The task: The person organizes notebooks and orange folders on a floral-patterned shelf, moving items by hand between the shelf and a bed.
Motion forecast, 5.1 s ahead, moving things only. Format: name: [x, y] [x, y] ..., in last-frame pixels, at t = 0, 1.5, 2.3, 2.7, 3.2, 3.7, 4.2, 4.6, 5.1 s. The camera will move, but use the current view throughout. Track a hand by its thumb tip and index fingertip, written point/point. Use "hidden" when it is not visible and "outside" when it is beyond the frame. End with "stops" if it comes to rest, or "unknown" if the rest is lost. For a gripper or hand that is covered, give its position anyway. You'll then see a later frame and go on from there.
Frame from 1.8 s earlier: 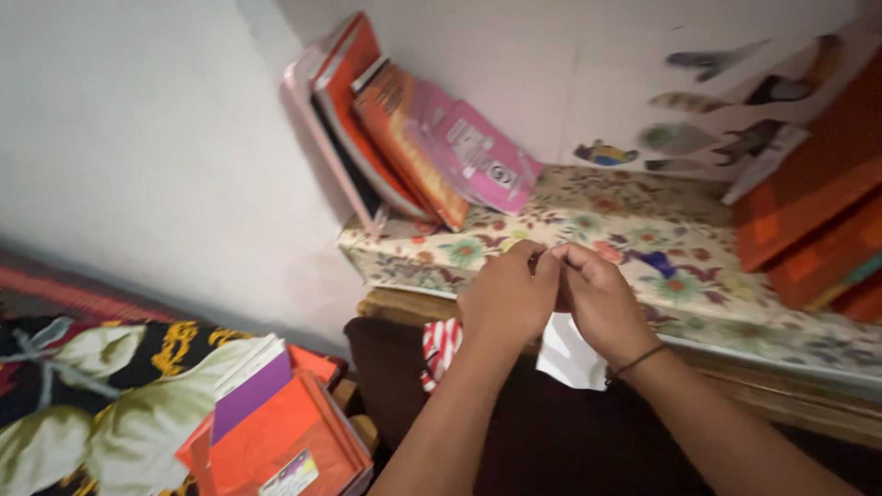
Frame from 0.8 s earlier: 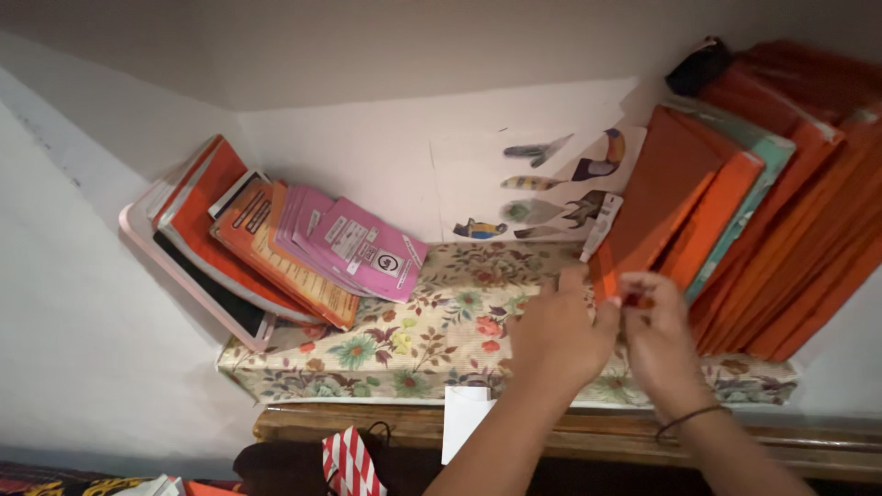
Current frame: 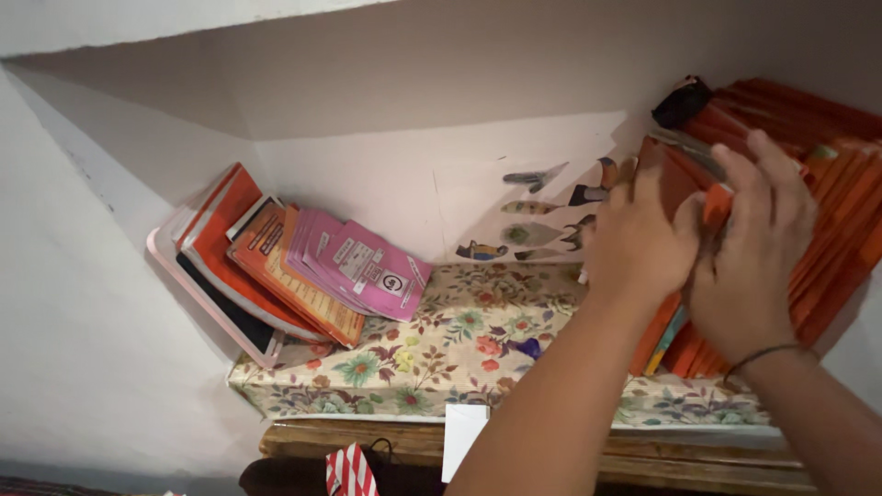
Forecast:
orange notebook with bright orange strip: [673, 200] [608, 209] [608, 213] [599, 236] [627, 247] [654, 288] [556, 262] [528, 290] [515, 306]
left hand: [699, 201]/[649, 144] [623, 218]/[619, 169] [577, 239]/[570, 196] [539, 217]/[544, 232] [565, 301]/[586, 301] [625, 322]/[644, 311] [504, 272]/[468, 257] [481, 295]/[440, 271] [485, 329]/[436, 284]
right hand: [697, 212]/[719, 151] [650, 247]/[653, 221] [660, 118]/[641, 124] [666, 112]/[636, 112] [662, 126]/[648, 176] [649, 159]/[642, 208] [643, 193]/[621, 210] [618, 254]/[585, 274] [571, 304]/[567, 297]

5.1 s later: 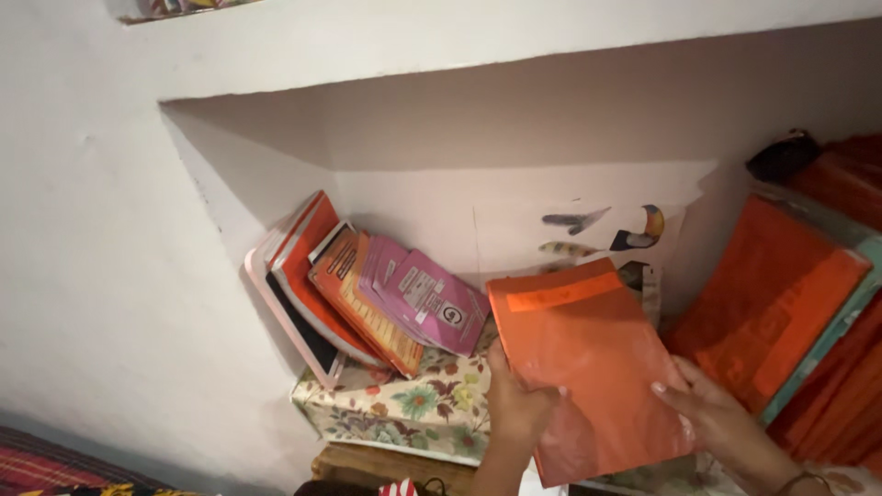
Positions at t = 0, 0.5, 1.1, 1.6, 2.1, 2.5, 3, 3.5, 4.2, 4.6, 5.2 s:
orange notebook with bright orange strip: [590, 369] [544, 390] [416, 423] [332, 476] outside outside outside outside outside outside outside
left hand: [563, 390]/[514, 337] [516, 403]/[458, 346] [380, 456]/[330, 399] outside/[242, 469] outside outside outside outside outside outside outside
right hand: [656, 376]/[648, 367] [601, 392]/[589, 382] [491, 414]/[485, 416] [415, 476]/[409, 469] outside outside outside outside outside outside outside

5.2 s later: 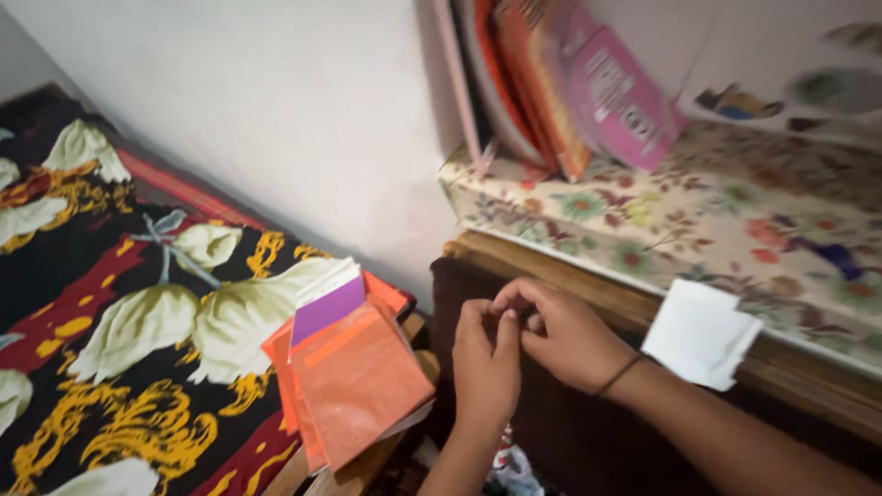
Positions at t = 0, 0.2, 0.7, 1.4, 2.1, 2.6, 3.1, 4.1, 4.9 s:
left hand: [508, 311]/[497, 308] [588, 293]/[576, 292] [819, 242]/[781, 232] outside outside outside outside [779, 150]/[757, 142] [753, 169]/[741, 165]
right hand: [518, 330]/[503, 312] [592, 313]/[578, 293] [785, 262]/[780, 235] outside outside outside outside outside outside

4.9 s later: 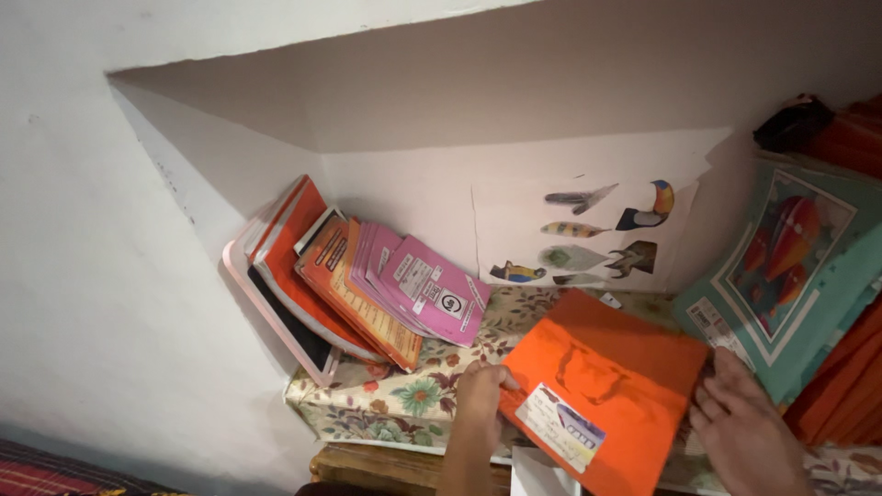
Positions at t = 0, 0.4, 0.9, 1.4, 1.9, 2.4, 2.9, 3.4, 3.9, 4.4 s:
orange notebook with white label: [606, 393] [602, 392] [595, 398] [611, 408] [611, 404] [611, 404] [602, 422] [483, 461] outside outside
left hand: [507, 378]/[501, 372] [478, 339]/[508, 351] [469, 343]/[507, 344] [550, 386]/[548, 375] [550, 378]/[540, 369] [562, 394]/[539, 376] [561, 459]/[513, 394] [417, 466]/[397, 441] outside outside
right hand: [724, 376]/[718, 358] [672, 392]/[677, 350] [685, 395]/[669, 353] [692, 387]/[692, 344] [648, 393]/[701, 335] [650, 407]/[660, 366] [636, 413]/[661, 372] [518, 439]/[535, 392] outside/[389, 443] outside

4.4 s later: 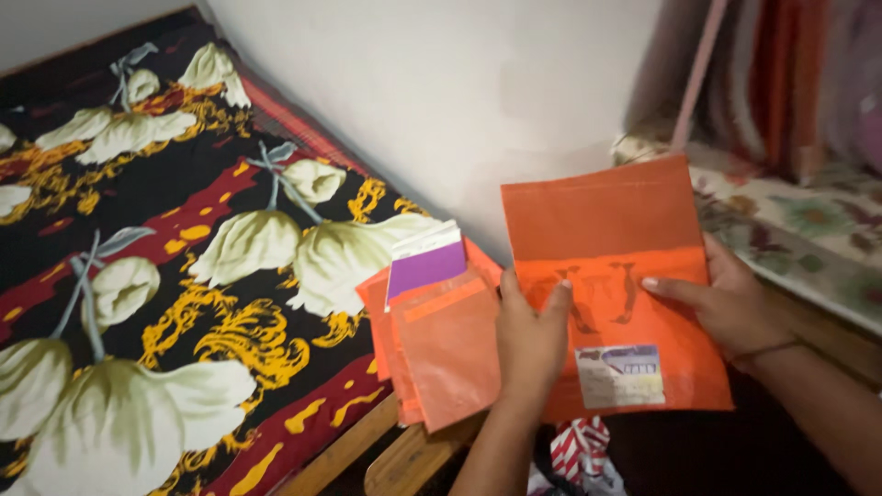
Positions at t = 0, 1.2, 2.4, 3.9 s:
orange notebook with white label: [613, 289] [459, 337] [463, 327] [463, 327]
left hand: [563, 284]/[531, 263] [434, 336]/[388, 306] [474, 315]/[451, 302] outside
right hand: [652, 282]/[653, 238] [492, 319]/[499, 268] [484, 324]/[476, 309] outside

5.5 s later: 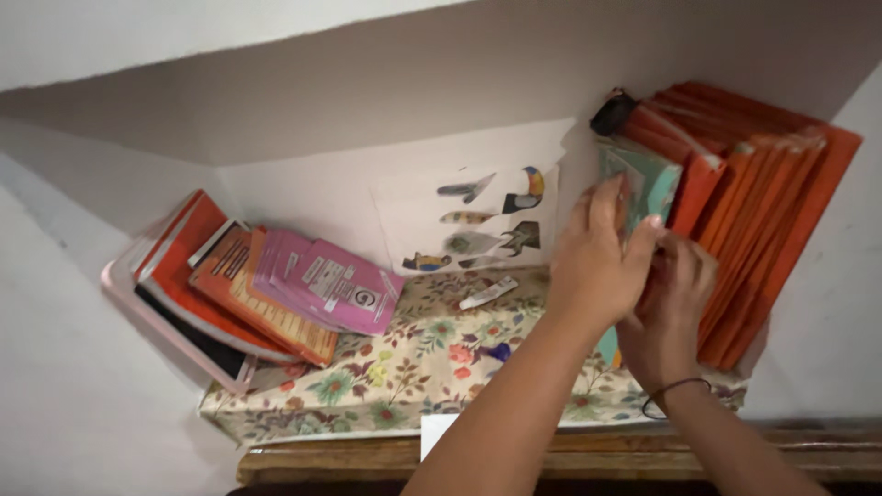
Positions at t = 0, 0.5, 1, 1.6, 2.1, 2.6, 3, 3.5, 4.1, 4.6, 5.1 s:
teal notebook with hot-air balloon cover: [637, 227] [626, 224] [594, 213] [543, 238] [491, 291] [492, 311] [514, 344] [518, 375] [525, 373] [532, 366] [457, 377]
left hand: [654, 222]/[614, 175] [678, 203]/[650, 163] [634, 210]/[614, 168] [587, 210]/[558, 188] [460, 227]/[501, 227] [483, 259]/[507, 257] [477, 335]/[480, 326] [478, 357]/[476, 350] [474, 378]/[468, 374] [474, 386]/[470, 379] [390, 429]/[378, 407]
right hand: [618, 289]/[662, 231] [621, 278]/[653, 230] [606, 285]/[646, 229] [587, 291]/[590, 262] [583, 330]/[565, 283] [627, 283]/[553, 269] [585, 282]/[605, 241] [564, 342]/[562, 330] [564, 369]/[578, 346] [562, 379]/[577, 360] [478, 394]/[486, 369]

